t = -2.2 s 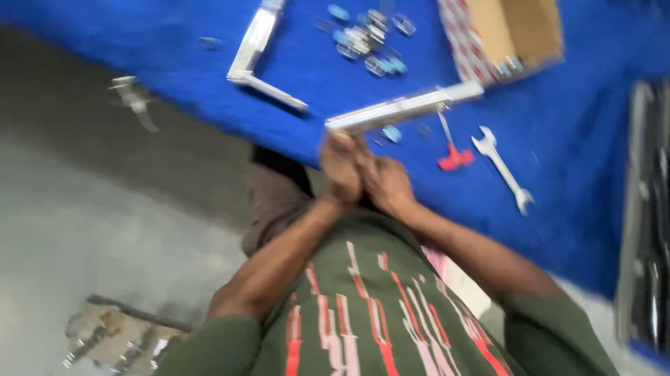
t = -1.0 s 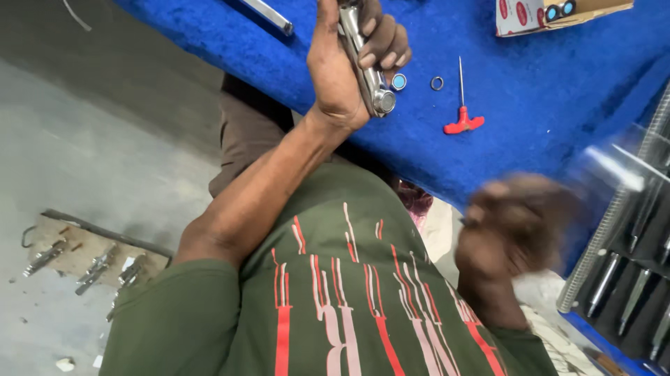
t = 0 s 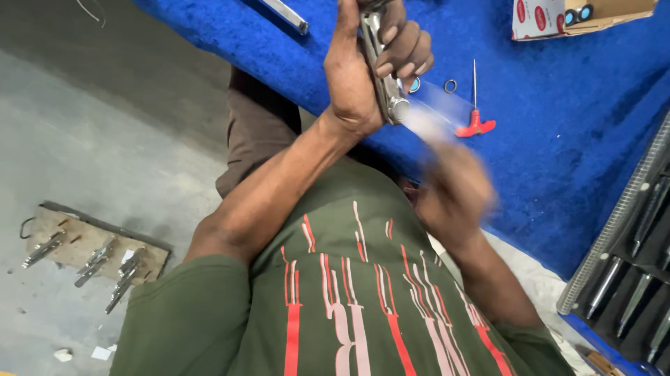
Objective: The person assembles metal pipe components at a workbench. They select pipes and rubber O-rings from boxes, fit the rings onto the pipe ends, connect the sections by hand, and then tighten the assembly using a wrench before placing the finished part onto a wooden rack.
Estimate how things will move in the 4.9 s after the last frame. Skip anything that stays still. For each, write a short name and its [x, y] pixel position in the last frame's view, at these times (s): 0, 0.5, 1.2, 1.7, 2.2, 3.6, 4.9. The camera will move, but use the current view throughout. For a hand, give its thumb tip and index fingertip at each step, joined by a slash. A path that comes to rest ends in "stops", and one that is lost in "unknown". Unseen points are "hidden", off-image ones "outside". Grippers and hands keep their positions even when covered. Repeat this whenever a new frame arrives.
chrome L-shaped faucet pipe: [372, 31] [368, 33] [376, 40] [373, 44] [364, 34] [384, 49] [353, 35]
silver open-end wrench: [442, 141] [454, 146] [442, 139] [433, 147] [392, 155] [514, 136] [514, 136]
chrome aerator cap with blue insert: [400, 111] [397, 114] [403, 104] [394, 109] [398, 95] [402, 109] [507, 152]
left hand: outside/[383, 44] [334, 1]/[379, 49] outside/[384, 38] [360, 5]/[383, 42] outside/[371, 31] [359, 16]/[392, 51] [328, 9]/[358, 55]
right hand: [452, 164]/[467, 137] [444, 161]/[457, 124] [443, 140]/[432, 133] [431, 148]/[422, 144] [395, 155]/[383, 177] [408, 120]/[418, 103] [501, 158]/[513, 156]

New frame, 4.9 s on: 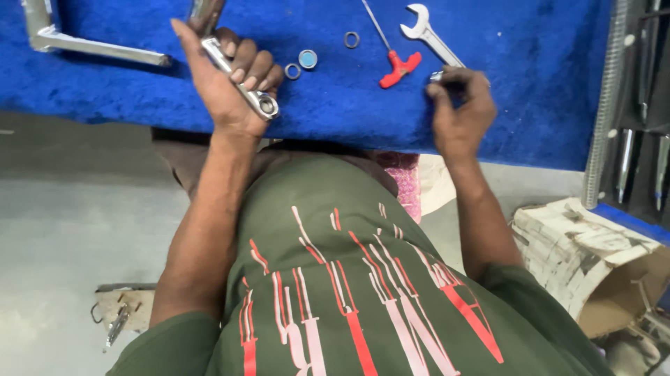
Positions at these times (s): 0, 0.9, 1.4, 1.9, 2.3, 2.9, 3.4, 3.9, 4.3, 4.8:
chrome L-shaped faucet pipe: [209, 40] [198, 22] [199, 18] [202, 18] [184, 24] [167, 62] [224, 69] [239, 68] [219, 67] [200, 21]
chrome aerator cap with blue insert: [437, 77] hidden hidden hidden hidden [496, 22] stops
chrome aerator cap with blue insert: hidden hidden hidden hidden outside [320, 110] [281, 131] [294, 120] [307, 123] [319, 87]
black rubber O-ring: hidden hidden hidden hidden hidden hidden hidden hidden [304, 127] [324, 79]
left hand: [169, 26]/[225, 58] [167, 27]/[219, 57] [166, 28]/[219, 58] [170, 29]/[220, 57] [153, 34]/[209, 58] [118, 53]/[189, 65] [177, 51]/[236, 67] [205, 39]/[246, 63] [189, 40]/[229, 63] [205, 17]/[248, 22]
right hand: [435, 84]/[446, 77] [494, 6]/outside outside outside outside [325, 112]/[312, 91] [295, 135]/[283, 117] [302, 127]/[298, 106] [305, 115]/[298, 110] [302, 83]/[303, 83]

